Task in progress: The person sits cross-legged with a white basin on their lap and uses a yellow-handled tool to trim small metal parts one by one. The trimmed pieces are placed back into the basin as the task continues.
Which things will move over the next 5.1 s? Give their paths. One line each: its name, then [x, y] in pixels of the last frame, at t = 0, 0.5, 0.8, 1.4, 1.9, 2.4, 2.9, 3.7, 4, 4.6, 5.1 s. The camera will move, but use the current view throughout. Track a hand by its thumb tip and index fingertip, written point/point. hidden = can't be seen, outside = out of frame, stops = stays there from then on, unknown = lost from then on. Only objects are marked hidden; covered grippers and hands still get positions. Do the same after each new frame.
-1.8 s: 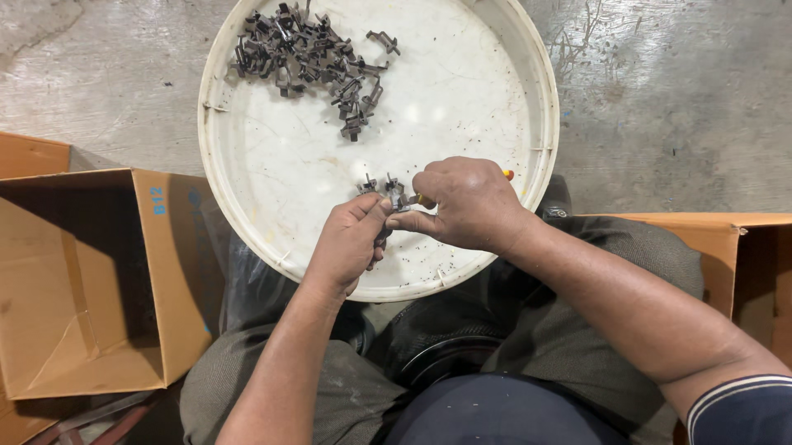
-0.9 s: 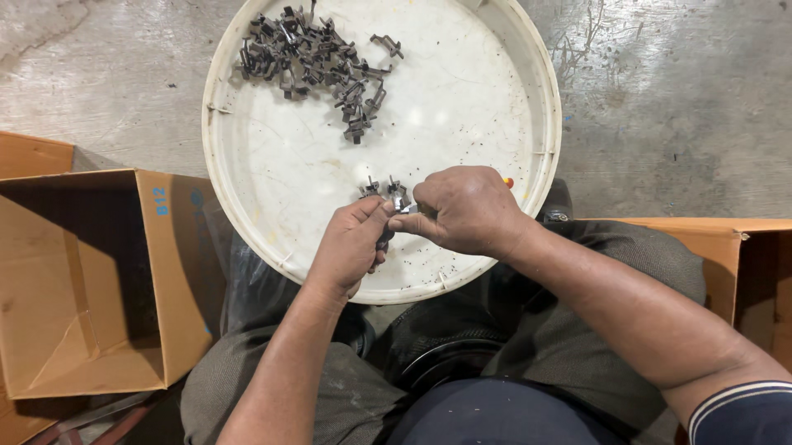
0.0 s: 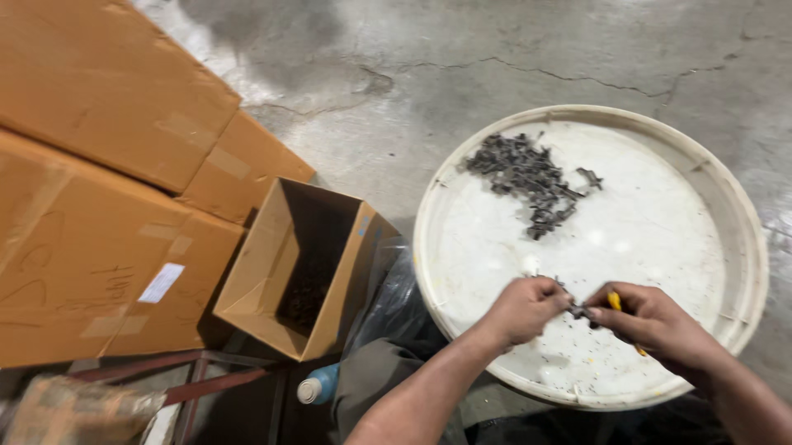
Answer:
yellow-handled knife: [622, 316] [576, 292] [585, 273] [598, 308] [599, 315] [600, 353] [594, 366] [614, 384] [611, 389] [587, 368] [570, 367]
handful of small dark clips: [544, 315] [521, 308] [466, 281] [448, 281] [438, 307] [469, 315] [438, 326] [464, 341] [493, 349] [501, 355] [514, 369]
small dark clip: [536, 297] [536, 297] [536, 297] [551, 297] [548, 292] [565, 320] [557, 329] [570, 350] [566, 350] [557, 341] [535, 360]
left hand: [568, 293]/[567, 299] [551, 286]/[551, 291] [460, 243]/[459, 243] [447, 245]/[435, 228] [440, 278]/[436, 261] [471, 286]/[453, 263] [447, 293]/[440, 285] [476, 309]/[471, 303] [507, 320]/[503, 315] [530, 324]/[528, 340] [533, 341]/[537, 356]
right hand: [584, 310]/[585, 314] [553, 305]/[551, 296] [568, 277]/[572, 271] [568, 320]/[555, 297] [559, 303]/[547, 285] [563, 346]/[563, 338] [553, 352]/[560, 344] [571, 375]/[577, 365] [567, 387]/[573, 376] [574, 373]/[577, 364] [553, 375]/[554, 351]

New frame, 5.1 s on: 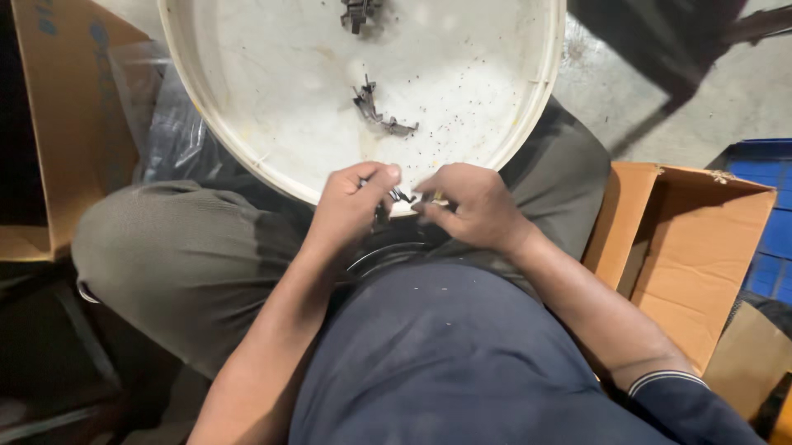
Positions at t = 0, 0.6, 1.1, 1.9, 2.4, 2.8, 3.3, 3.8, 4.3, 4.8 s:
yellow-handled knife: [436, 198] [458, 197] [444, 195] [441, 181] [469, 174] [459, 173] [477, 186] [477, 188] [482, 177] [482, 181]
handful of small dark clips: [377, 213] [383, 217] [382, 217] [374, 210] [404, 230] [401, 220] [398, 206] [386, 193] [403, 206] [404, 207]
small dark clip: [398, 195] [402, 201] [401, 198] [394, 184] [424, 192] [400, 182] [426, 184] stops
left hand: [393, 175]/[399, 187] [389, 174]/[394, 193] [390, 173]/[395, 190] [377, 165]/[389, 173] [408, 187]/[412, 181] [380, 163]/[397, 168] [416, 175]/[421, 173] [416, 177]/[418, 175] [407, 171]/[414, 180] [415, 172]/[418, 185]
right hand: [420, 211]/[418, 185] [406, 210]/[438, 199] [409, 208]/[436, 196] [412, 194]/[410, 178] [436, 187]/[438, 180] [424, 191]/[440, 169] [418, 202]/[454, 191] [418, 198]/[454, 195] [426, 183]/[460, 178] [427, 187]/[463, 184]

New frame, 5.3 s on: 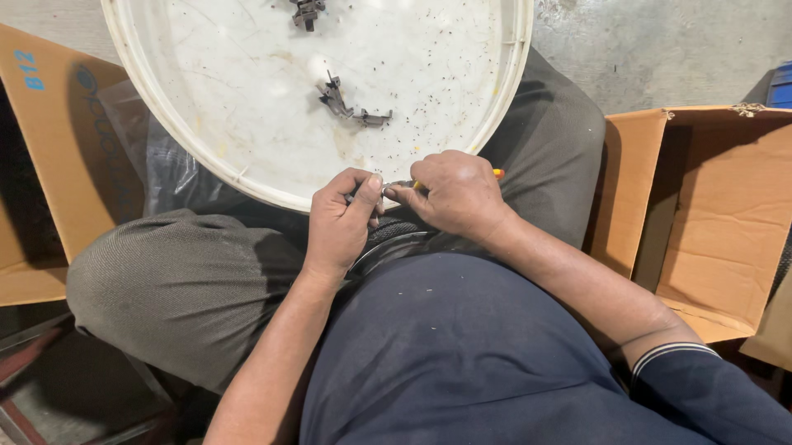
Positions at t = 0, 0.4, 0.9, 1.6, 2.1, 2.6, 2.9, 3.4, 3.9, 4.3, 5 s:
yellow-handled knife: [448, 179] [447, 180] [448, 178] [446, 180] [429, 178] [431, 170] [432, 167] [421, 173] [421, 177] [422, 174] [424, 171]
left hand: [378, 178]/[384, 191] [372, 179]/[380, 192] [370, 180]/[376, 192] [378, 179]/[385, 195] [364, 169]/[373, 184] [366, 166]/[374, 179] [374, 171]/[383, 184] [367, 165]/[380, 186] [382, 177]/[389, 190] stops
right hand: [390, 194]/[427, 190] [390, 193]/[429, 186] [390, 194]/[429, 186] [391, 195]/[429, 186] [393, 191]/[424, 183] [400, 190]/[402, 178] [400, 180]/[401, 171] [395, 186]/[391, 183] [394, 189]/[393, 184] [398, 183]/[396, 179] [400, 181]/[396, 179]

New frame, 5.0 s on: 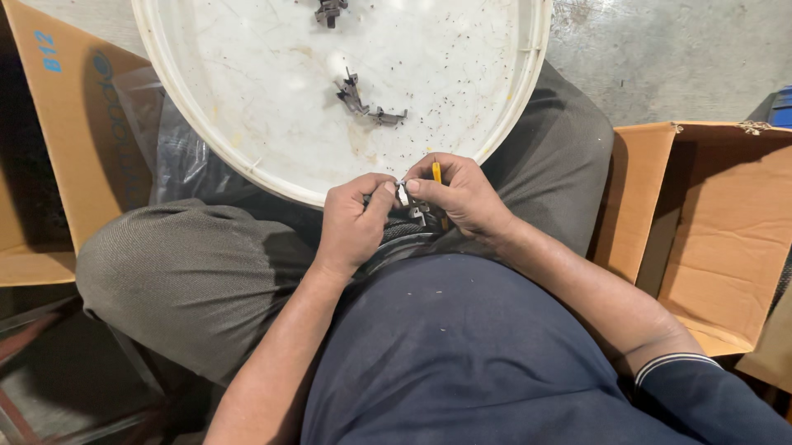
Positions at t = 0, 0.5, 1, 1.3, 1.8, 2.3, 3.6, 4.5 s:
yellow-handled knife: [437, 178] [429, 168] [421, 194] [420, 196] [419, 201] [424, 198] [439, 175] [438, 181]
handful of small dark clips: [379, 208] [371, 205] [376, 215] [378, 217] [377, 218] [383, 223] stops
right hand: [412, 186]/[408, 184] [409, 174]/[404, 157] [390, 231]/[426, 201] [390, 234]/[426, 203] [391, 234]/[423, 205] [400, 247]/[432, 207] [397, 208]/[435, 182] [398, 201]/[443, 189]

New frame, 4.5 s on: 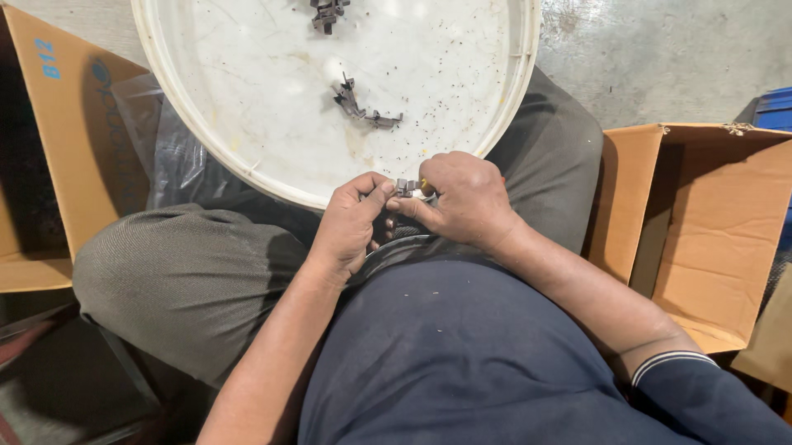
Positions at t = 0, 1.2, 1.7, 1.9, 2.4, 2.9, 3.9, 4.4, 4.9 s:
yellow-handled knife: [431, 184] [437, 193] [484, 139] [467, 120] [434, 132] [404, 133] [379, 139] [397, 121] [439, 124]
handful of small dark clips: [380, 226] [370, 206] [345, 203] [342, 238] [327, 192] [314, 154] [313, 175] [331, 162] [338, 161]
small dark clip: [405, 188] [399, 173] hidden hidden hidden hidden hidden hidden hidden
small dark clip: [385, 120] [385, 120] [385, 120] [385, 120] [389, 144] [360, 143] [348, 163] [359, 144] [370, 136]
left hand: [389, 182]/[396, 193] [344, 157]/[377, 149] [332, 172]/[322, 157] [337, 201]/[321, 179] [330, 145]/[310, 129] [318, 93]/[327, 115] [321, 129]/[320, 153] [346, 93]/[350, 131] [349, 93]/[351, 132]
right hand: [391, 204]/[436, 192] [408, 215]/[415, 184] [452, 155]/[459, 125] [464, 139]/[466, 111] [401, 146]/[402, 138] [387, 161]/[399, 143] [379, 148]/[366, 146] [357, 165]/[386, 129] [363, 154]/[404, 136]

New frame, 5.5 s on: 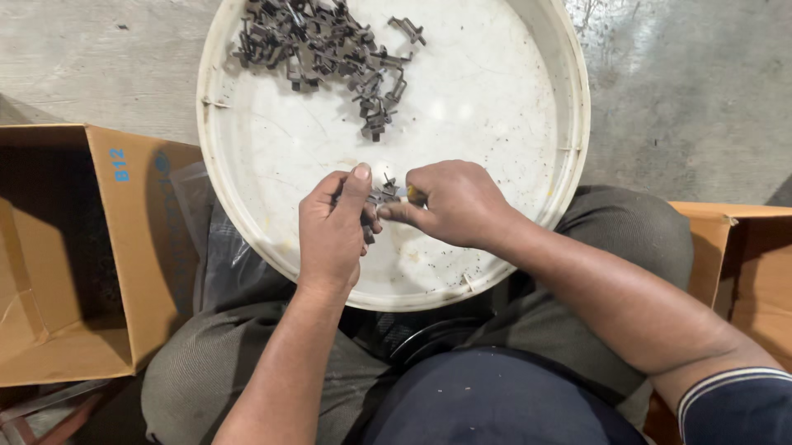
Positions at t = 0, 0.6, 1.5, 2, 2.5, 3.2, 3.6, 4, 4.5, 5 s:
yellow-handled knife: [421, 194] [418, 173] [455, 185] [459, 172] [459, 174] [463, 173] [463, 175] [462, 174] [461, 174] [430, 179]
small dark clip: [376, 201] [383, 184] [389, 194] [397, 191] stops
left hand: [363, 167]/[373, 194] [363, 178]/[372, 170] [374, 188]/[378, 183] [375, 187]/[385, 195] [378, 186]/[387, 194] [380, 187]/[389, 195] [379, 186]/[387, 195] [376, 185]/[384, 194] stops
right hand: [388, 215]/[425, 209] [389, 212]/[402, 180] [388, 209]/[432, 203] [396, 197]/[433, 183] [394, 200]/[437, 187] [396, 200]/[437, 187] [397, 200]/[439, 192] [397, 199]/[437, 187] [397, 200]/[436, 186] [404, 204]/[416, 191]

